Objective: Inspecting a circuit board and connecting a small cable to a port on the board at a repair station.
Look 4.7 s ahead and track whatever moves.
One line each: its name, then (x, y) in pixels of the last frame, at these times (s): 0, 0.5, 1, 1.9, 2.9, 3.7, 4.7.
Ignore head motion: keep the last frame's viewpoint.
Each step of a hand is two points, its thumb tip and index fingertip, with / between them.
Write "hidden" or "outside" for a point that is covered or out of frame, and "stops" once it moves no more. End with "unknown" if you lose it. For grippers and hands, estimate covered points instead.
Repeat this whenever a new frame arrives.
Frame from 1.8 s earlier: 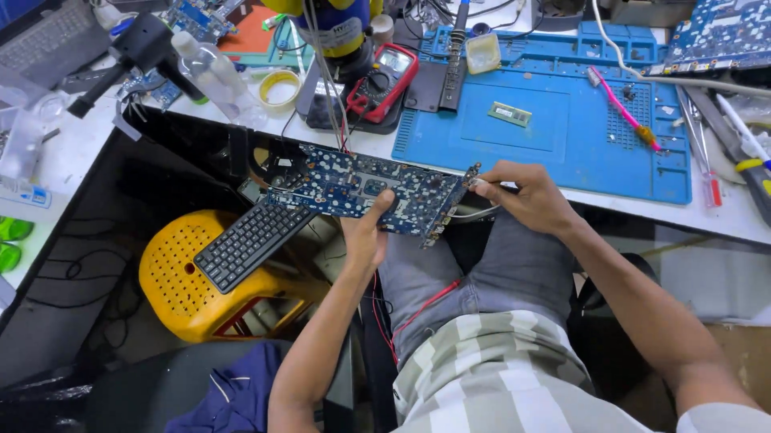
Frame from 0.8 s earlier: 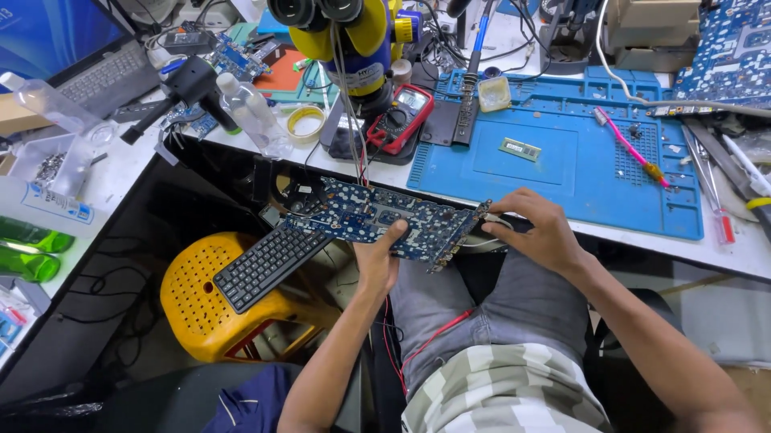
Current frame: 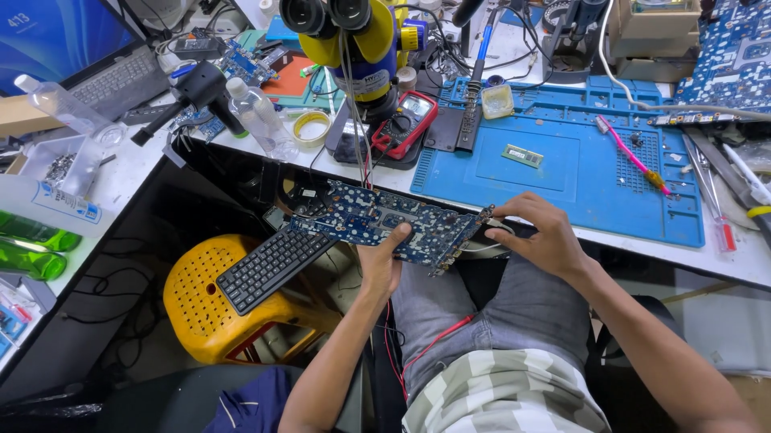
white USB cable: (494, 247) (494, 247) (494, 247) (494, 244) (498, 330) (515, 299) (516, 306)
left hand: (410, 223)/(383, 198) (411, 224)/(382, 199) (410, 225)/(381, 198) (407, 227)/(368, 198) (389, 226)/(361, 196) (396, 228)/(368, 200) (409, 234)/(374, 201)
right hand: (490, 230)/(491, 213) (490, 231)/(490, 214) (490, 231)/(491, 213) (487, 231)/(490, 217) (505, 225)/(492, 238) (498, 229)/(490, 244) (494, 236)/(493, 248)

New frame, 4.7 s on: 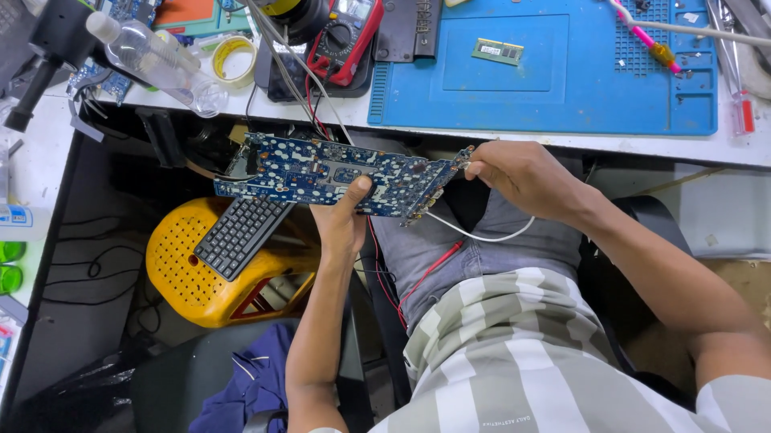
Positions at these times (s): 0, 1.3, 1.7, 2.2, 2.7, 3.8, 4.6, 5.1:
blue laptop circuit board: (337, 176) (339, 171) (343, 174) (349, 174) (351, 173) (355, 165) stops
white USB cable: (501, 239) (484, 218) (489, 215) (494, 215) (498, 216) (513, 232) (523, 234) (528, 236)
left hand: (372, 178)/(323, 144) (379, 173)/(327, 144) (381, 177)/(334, 148) (385, 176)/(342, 146) (388, 173)/(344, 143) (389, 172)/(352, 140) (390, 171)/(364, 143) (390, 172)/(366, 144)
right hand: (468, 165)/(470, 176) (477, 157)/(482, 153) (475, 162)/(479, 154) (478, 160)/(477, 157) (479, 159)/(477, 158) stops

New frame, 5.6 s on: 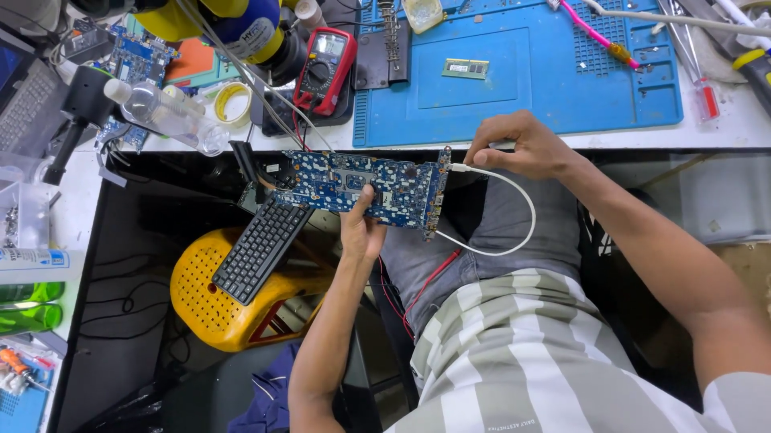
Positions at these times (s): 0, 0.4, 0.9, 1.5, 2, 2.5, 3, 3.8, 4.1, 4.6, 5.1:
white USB cable: (524, 243) (529, 237) (531, 235) (534, 233) (532, 227) (535, 236) stops
right hand: (468, 157)/(464, 165) (472, 149)/(476, 164) (468, 165)/(462, 162) (454, 175)/(448, 163) (439, 171)/(432, 153) (451, 168)/(440, 156) (445, 173)/(440, 164) (448, 172)/(446, 181) (448, 173)/(443, 177) stops

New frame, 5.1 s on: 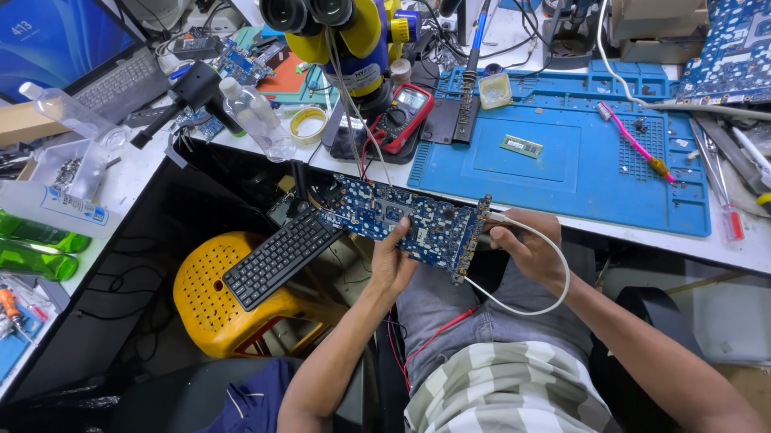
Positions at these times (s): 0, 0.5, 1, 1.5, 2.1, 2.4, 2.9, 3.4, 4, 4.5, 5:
right hand: (495, 222)/(484, 223) (496, 219)/(486, 224) (496, 212)/(489, 231) (497, 214)/(490, 232) (497, 216)/(492, 233) (497, 216)/(493, 234) (497, 217)/(492, 235) (497, 217)/(493, 237) (494, 223)/(481, 227) (498, 223)/(483, 224) (501, 223)/(489, 235)

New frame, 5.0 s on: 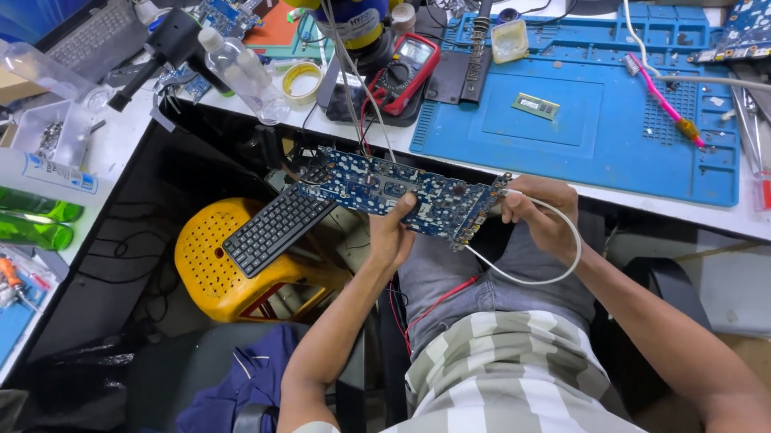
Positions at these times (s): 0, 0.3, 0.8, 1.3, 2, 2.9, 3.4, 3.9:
blue laptop circuit board: (390, 194) (392, 187) (390, 189) (393, 190) (390, 191) (371, 181) (376, 182) (390, 188)
white USB cable: (572, 268) (573, 271) (568, 270) (565, 271) (567, 272) (579, 241) (528, 222) (514, 214)
left hand: (417, 194)/(394, 162) (413, 192)/(393, 163) (416, 193)/(393, 167) (419, 188)/(395, 166) (417, 187)/(393, 161) (388, 174)/(374, 153) (400, 176)/(379, 150) (411, 185)/(393, 160)
right hand: (509, 191)/(496, 204) (510, 189)/(496, 203) (508, 191)/(494, 199) (507, 191)/(491, 193) (511, 189)/(492, 184) (547, 166)/(539, 139) (545, 177)/(529, 136) (516, 199)/(502, 181)

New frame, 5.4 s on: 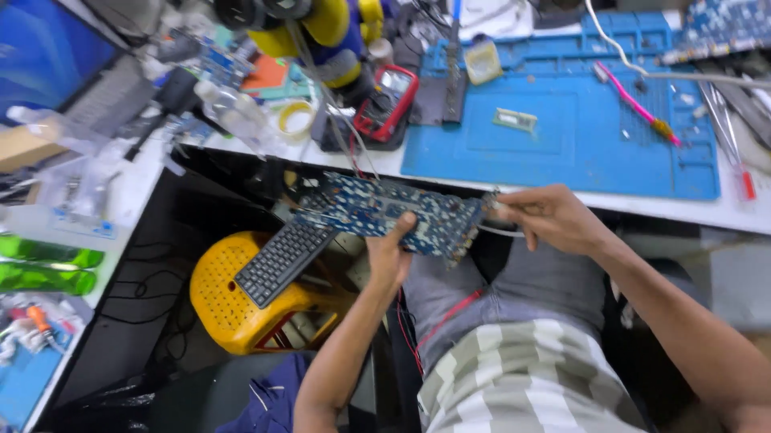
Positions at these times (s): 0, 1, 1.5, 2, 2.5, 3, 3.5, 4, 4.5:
blue laptop circuit board: (385, 213) (400, 216) (411, 218) (409, 212) (409, 211) (410, 211) (412, 212) (406, 215) (405, 216)
white USB cable: (508, 233) (524, 236) (527, 240) (525, 240) (523, 240) (520, 242) (520, 242) (519, 238) (522, 233)
left hand: (416, 217)/(389, 194) (419, 216)/(381, 189) (425, 220)/(399, 192) (423, 213)/(395, 192) (423, 213)/(397, 191) (423, 213)/(397, 190) (425, 216)/(398, 192) (428, 216)/(398, 191) (433, 222)/(402, 195)
right hand: (514, 216)/(501, 199) (516, 201)/(501, 189) (513, 212)/(504, 196) (511, 214)/(504, 203) (508, 215)/(504, 207) (506, 215)/(502, 208) (508, 216)/(503, 210) (508, 216)/(504, 212) (509, 219)/(507, 218)

